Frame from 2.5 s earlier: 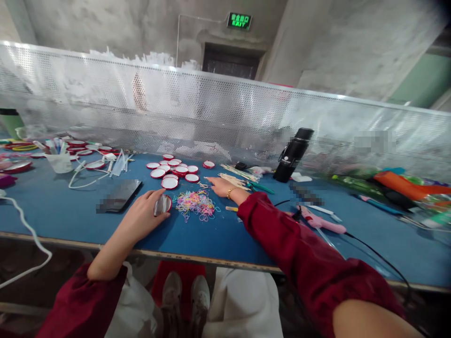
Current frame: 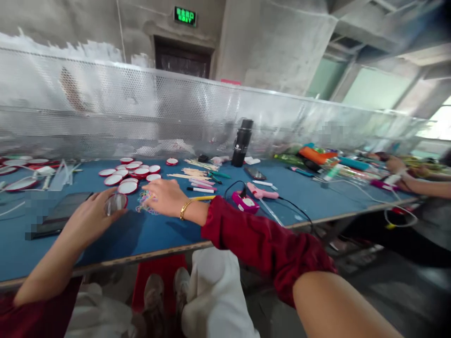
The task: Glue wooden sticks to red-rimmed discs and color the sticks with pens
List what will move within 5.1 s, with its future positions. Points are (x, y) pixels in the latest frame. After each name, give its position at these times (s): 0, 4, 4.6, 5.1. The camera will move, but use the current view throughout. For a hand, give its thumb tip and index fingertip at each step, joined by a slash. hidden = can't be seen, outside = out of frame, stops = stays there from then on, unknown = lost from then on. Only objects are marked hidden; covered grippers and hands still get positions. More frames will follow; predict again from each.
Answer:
left hand: (125, 206)/(117, 188) (213, 196)/(208, 191) (205, 208)/(214, 201) (208, 217)/(201, 215)
right hand: (145, 199)/(143, 189) (130, 174)/(129, 175) (266, 177)/(266, 178) (267, 177)/(266, 180)

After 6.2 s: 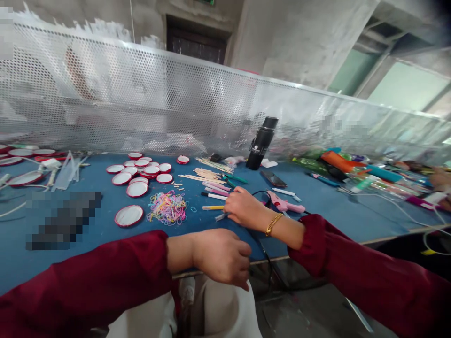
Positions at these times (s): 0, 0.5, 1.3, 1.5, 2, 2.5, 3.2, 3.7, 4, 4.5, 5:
flat wooden stick: hidden hidden hidden hidden hidden (198, 159) (173, 172) (184, 165) (188, 165) (196, 165) (191, 173)
left hand: (242, 294)/(234, 273) (244, 289)/(235, 268) (249, 282)/(244, 262) (247, 280)/(243, 258) (246, 266)/(250, 239) (243, 261)/(245, 235) (238, 271)/(247, 263) unknown
right hand: (227, 215)/(228, 213) (227, 197)/(230, 199) (206, 187)/(209, 190) (216, 176)/(218, 180) (203, 169)/(205, 166) (204, 159)/(204, 162) (175, 178)/(175, 179) (181, 173)/(184, 172) unknown

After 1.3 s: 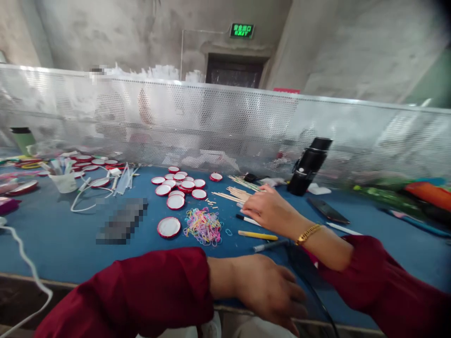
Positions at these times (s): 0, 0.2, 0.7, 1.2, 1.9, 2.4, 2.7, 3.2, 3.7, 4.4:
flat wooden stick: hidden hidden hidden (233, 178) (212, 191) (222, 185) (227, 185) (235, 186) (229, 193) (237, 197)
left hand: outside/(295, 318) outside/(294, 312) (300, 325)/(303, 288) (294, 316)/(295, 280) (292, 328)/(301, 321) unknown
right hand: (245, 211)/(248, 214) (256, 200)/(257, 204) (237, 189)/(239, 186) (239, 179)/(239, 182) (213, 197)/(212, 197) (219, 193)/(221, 191) unknown

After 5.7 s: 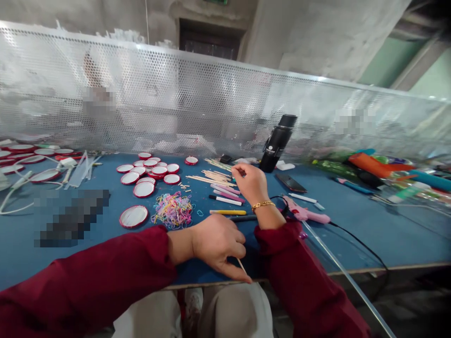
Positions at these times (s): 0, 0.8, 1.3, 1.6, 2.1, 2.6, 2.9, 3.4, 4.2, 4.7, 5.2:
flat wooden stick: (242, 266) (252, 255) (250, 263) (255, 245) (202, 172) (200, 177) hidden hidden (209, 191) (208, 186) (202, 181)
yellow pen: (228, 212) (228, 212) (228, 212) (228, 212) (218, 184) (219, 182) (230, 175) (230, 177) (244, 177) (224, 177) (218, 168)
left hand: (247, 287)/(230, 257) (246, 257)/(242, 251) (249, 265)/(238, 255) (243, 242)/(245, 240) (210, 175)/(211, 178) (209, 179)/(205, 186) (215, 182)/(211, 191) (223, 187)/(218, 198) (214, 199)/(205, 200) (219, 184)/(215, 191) (209, 184)/(210, 193)
right hand: (233, 169)/(231, 171) (244, 165)/(240, 166) (243, 166)/(239, 167) (226, 202)/(223, 200) (219, 189)/(219, 188) (219, 182)/(221, 177) (225, 173)/(222, 174) (230, 168)/(224, 180) (233, 168)/(230, 168) (212, 178)/(216, 170) (216, 165)/(210, 159)

